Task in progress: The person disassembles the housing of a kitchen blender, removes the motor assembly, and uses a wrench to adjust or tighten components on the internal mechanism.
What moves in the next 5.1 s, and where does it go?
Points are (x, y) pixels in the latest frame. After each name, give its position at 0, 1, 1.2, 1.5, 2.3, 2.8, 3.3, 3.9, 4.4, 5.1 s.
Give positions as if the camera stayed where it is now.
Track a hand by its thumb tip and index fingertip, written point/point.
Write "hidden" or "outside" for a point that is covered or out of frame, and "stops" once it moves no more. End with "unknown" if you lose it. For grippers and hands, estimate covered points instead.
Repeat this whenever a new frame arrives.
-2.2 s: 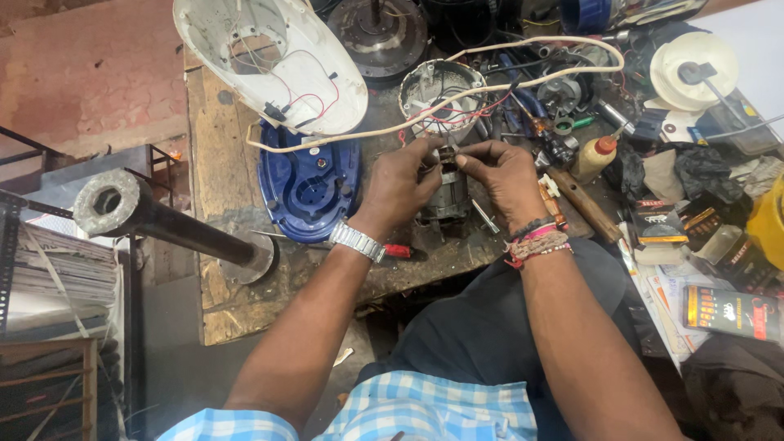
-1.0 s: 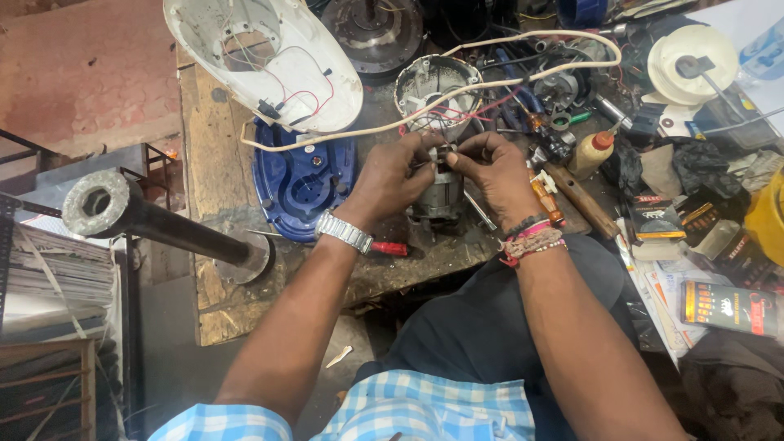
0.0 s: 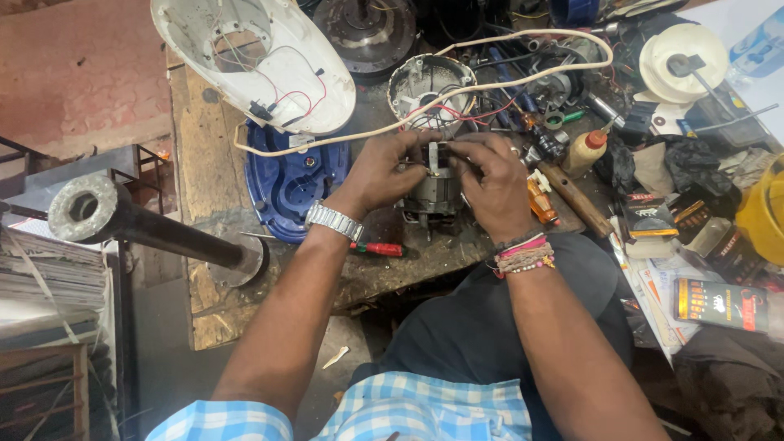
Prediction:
left hand: (420, 171)/(438, 133) (420, 167)/(440, 132) (420, 170)/(440, 133) (419, 170)/(439, 132) (429, 158)/(418, 151) (433, 157)/(427, 142) (433, 162)/(427, 151) (438, 160)/(436, 146) (435, 163)/(435, 147) (440, 169)/(433, 159)
right hand: (455, 161)/(457, 143) (493, 134)/(487, 128) (493, 133)/(487, 127) (488, 136)/(486, 128) (476, 150)/(484, 142) (455, 163)/(459, 151) stops

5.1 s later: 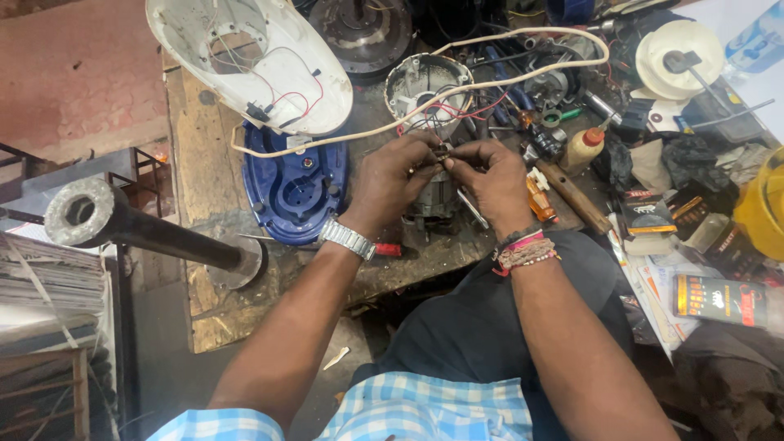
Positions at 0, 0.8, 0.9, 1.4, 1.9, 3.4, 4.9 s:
grey metal blender motor: (432, 189) (429, 185) (430, 183) (429, 165) (426, 177) (433, 180) (435, 196)
left hand: (434, 169)/(428, 159) (436, 159)/(431, 146) (436, 161)/(431, 146) (389, 167)/(351, 143) (377, 164)/(393, 166) (445, 196)/(400, 128) (434, 178)/(436, 160)
right hand: (448, 163)/(453, 157) (440, 172)/(455, 147) (425, 184)/(456, 139) (408, 185)/(473, 122) (449, 160)/(440, 146) (458, 162)/(448, 146) (445, 175)/(444, 154)

